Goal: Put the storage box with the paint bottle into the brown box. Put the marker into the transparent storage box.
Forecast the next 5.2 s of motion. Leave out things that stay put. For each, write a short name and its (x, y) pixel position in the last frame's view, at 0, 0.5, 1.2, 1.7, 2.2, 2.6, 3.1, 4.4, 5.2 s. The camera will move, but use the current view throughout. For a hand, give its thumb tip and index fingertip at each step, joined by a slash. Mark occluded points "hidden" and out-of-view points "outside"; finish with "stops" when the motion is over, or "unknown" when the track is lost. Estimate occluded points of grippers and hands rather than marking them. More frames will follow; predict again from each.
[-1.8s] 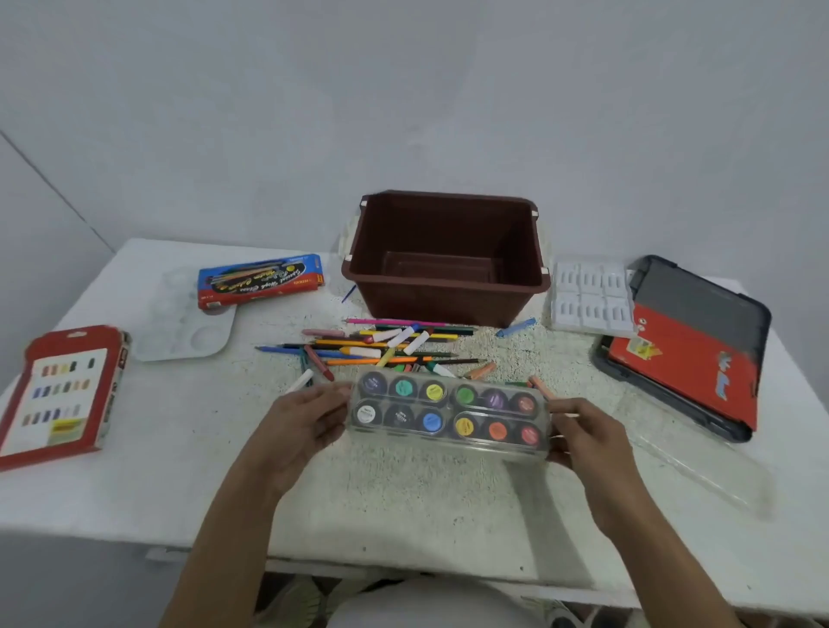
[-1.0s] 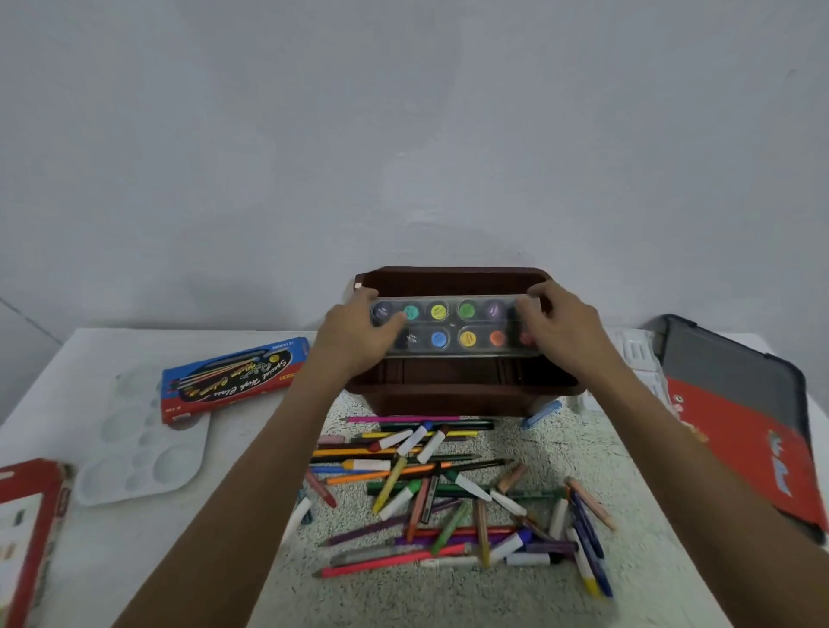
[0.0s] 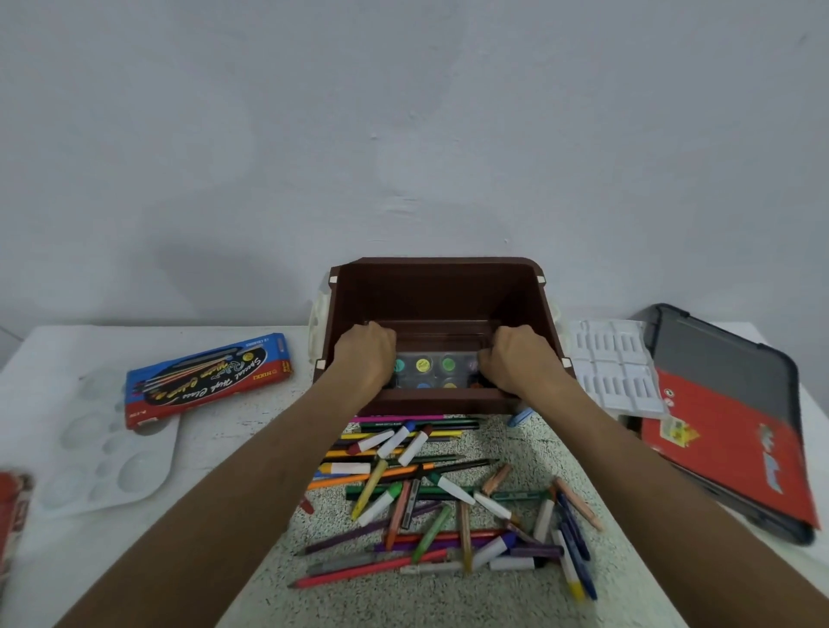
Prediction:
transparent plastic marker tray: outside outside outside outside outside outside (809, 596) (571, 593) (408, 597)
left hand: (375, 348)/(379, 335) (398, 344)/(382, 350) (402, 333)/(397, 338) (394, 319)/(394, 321) (503, 379)/(509, 379) (668, 460)/(674, 457) (685, 483)/(679, 474) (517, 604)/(479, 520) outside/(404, 499)
right hand: (484, 349)/(500, 354) (483, 349)/(502, 363) (484, 326)/(486, 338) (484, 329)/(487, 340) (631, 404)/(606, 389) (795, 499)/(769, 480) outside/(816, 533) (642, 547)/(629, 518) (494, 555)/(467, 543)

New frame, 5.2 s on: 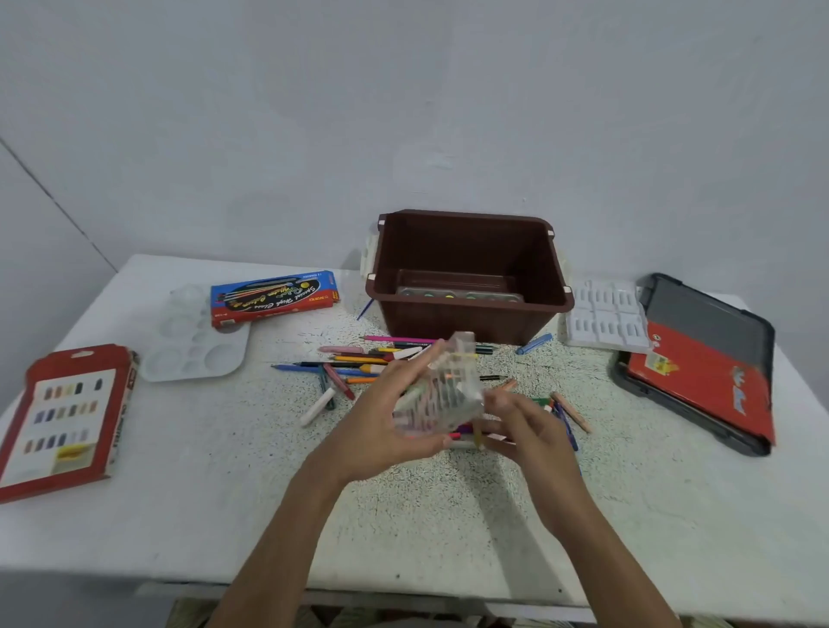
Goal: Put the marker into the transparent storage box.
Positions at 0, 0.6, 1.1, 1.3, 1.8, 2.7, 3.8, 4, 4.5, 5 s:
transparent plastic marker tray: (440, 391) (439, 437) (423, 420) (434, 418) (440, 467) (435, 485) stops
white marker with yellow tip: (558, 454) (558, 454) (558, 454) (558, 454) (558, 454) hidden (565, 459) (573, 454) (531, 441) (507, 482)
left hand: (451, 435)/(439, 339) (430, 415)/(434, 385) (419, 390)/(420, 373) (423, 394)/(399, 336) (398, 396)/(398, 366) (405, 497)/(394, 453) (413, 516)/(395, 453) stops
right hand: (501, 399)/(481, 393) (482, 426)/(471, 411) (479, 428)/(475, 409) (461, 434)/(458, 413) (467, 458)/(456, 422) (512, 465)/(502, 452) (571, 469)/(574, 463) (571, 457)/(574, 447) (542, 448)/(550, 436) (512, 471)/(497, 457)

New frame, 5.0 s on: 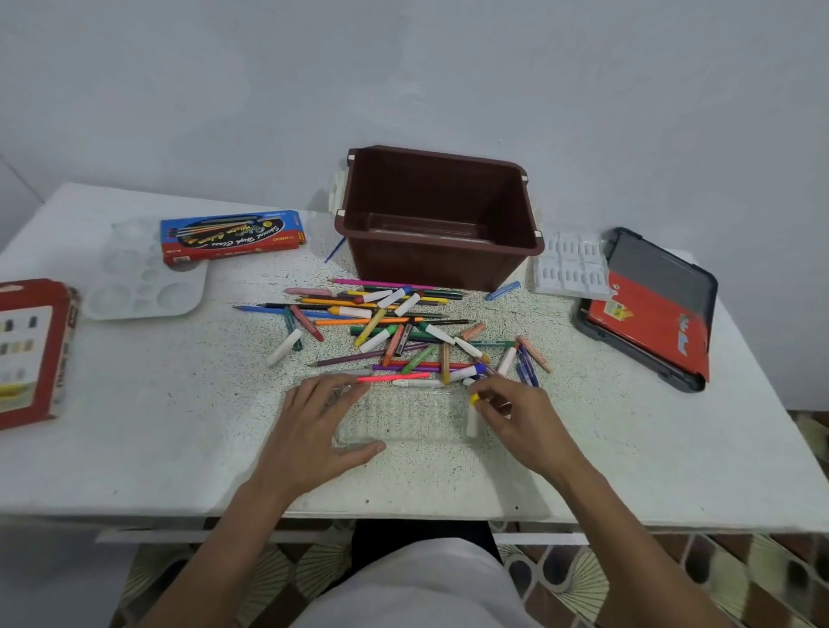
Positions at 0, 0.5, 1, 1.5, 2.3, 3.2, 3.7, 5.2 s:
white marker with red tip: (506, 360) (506, 360) (506, 360) (502, 362) (494, 366) (459, 418) stops
white marker with black tip: (481, 386) (481, 386) (481, 386) (481, 386) (481, 386) (481, 386) (478, 386) (456, 406)
left hand: (381, 444)/(366, 384) (382, 444)/(365, 385) (382, 444)/(366, 386) (382, 445)/(366, 386) (381, 446)/(367, 388) (381, 446)/(369, 392) (381, 444)/(370, 392) (369, 424)/(368, 391)
right hand: (478, 404)/(465, 391) (471, 412)/(466, 385) (488, 403)/(480, 386) (513, 357)/(510, 358) (493, 367)/(499, 347) (457, 410)/(456, 391) (494, 399)/(488, 384) (463, 399)/(454, 386)

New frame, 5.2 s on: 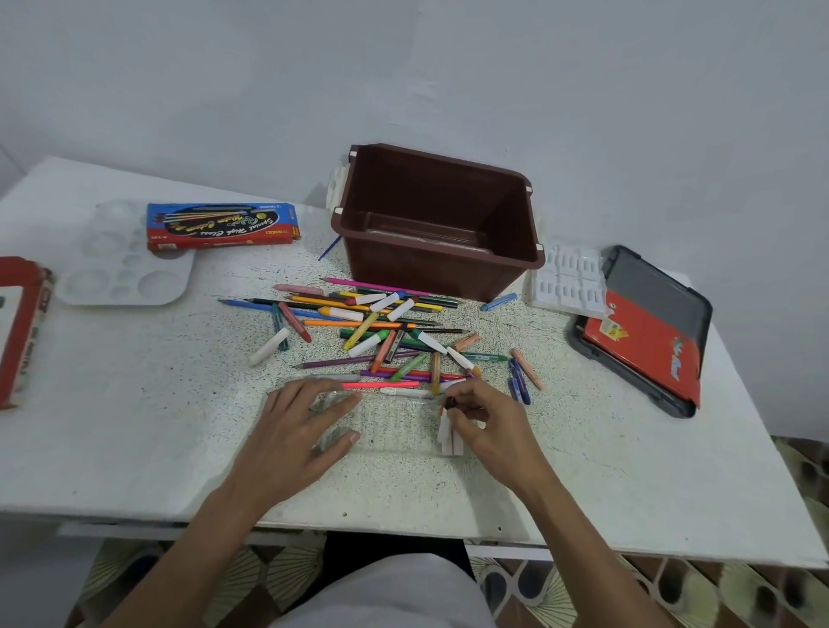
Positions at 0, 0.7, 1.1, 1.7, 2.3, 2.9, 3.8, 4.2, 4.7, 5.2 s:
white marker with black tip: (446, 422) (435, 433) stops
white marker with blue tip: (452, 385) (452, 385) (452, 385) (454, 386) (446, 401) (429, 429) stops
right hand: (452, 412)/(443, 398) (439, 426)/(434, 403) (439, 424)/(434, 408) (471, 390)/(463, 377) (456, 398)/(444, 385) (432, 415)/(418, 396) (427, 426)/(418, 414) (426, 431)/(419, 418) (430, 431)/(424, 417) (475, 364)/(479, 363)

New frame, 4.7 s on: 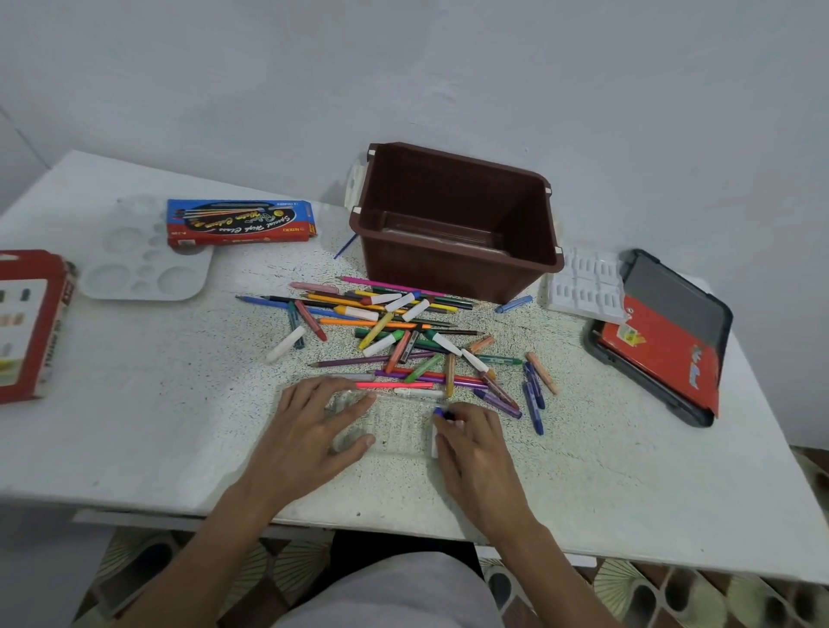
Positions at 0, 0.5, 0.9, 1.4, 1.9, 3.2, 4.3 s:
white marker with ochre tip: (477, 363) (473, 361) (471, 356) (469, 353) (467, 352) (429, 428) hidden
right hand: (444, 433)/(437, 419) (490, 367)/(494, 365) (484, 365)/(488, 367) (481, 361)/(486, 363) (477, 366)/(479, 359) (437, 403)/(426, 393) (428, 430)/(426, 413)

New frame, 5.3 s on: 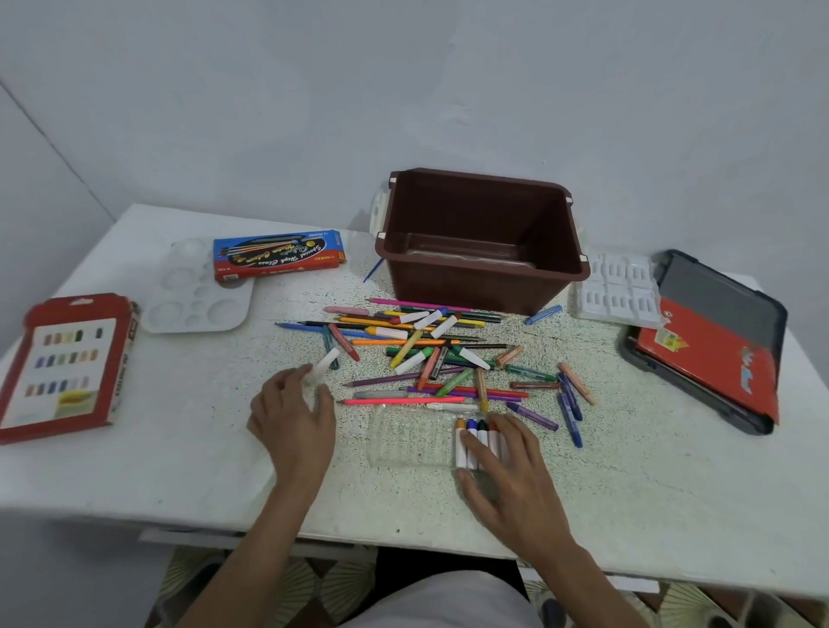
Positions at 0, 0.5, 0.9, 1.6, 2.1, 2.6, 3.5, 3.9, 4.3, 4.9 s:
all-white marker: (321, 366) (366, 367) (436, 410) (452, 441) stops
white marker with light green tip: (413, 361) (413, 361) (413, 361) (413, 361) (413, 361) (413, 361) (425, 351) (438, 367) (439, 431) (441, 441)
left hand: (320, 389)/(307, 373) (366, 375)/(365, 360) (432, 409)/(436, 387) (454, 436)/(452, 403) (453, 445)/(453, 418) (431, 407)/(430, 393) (409, 361)/(423, 338) (433, 377)/(445, 343) (444, 423)/(444, 400) (444, 436)/(444, 404)

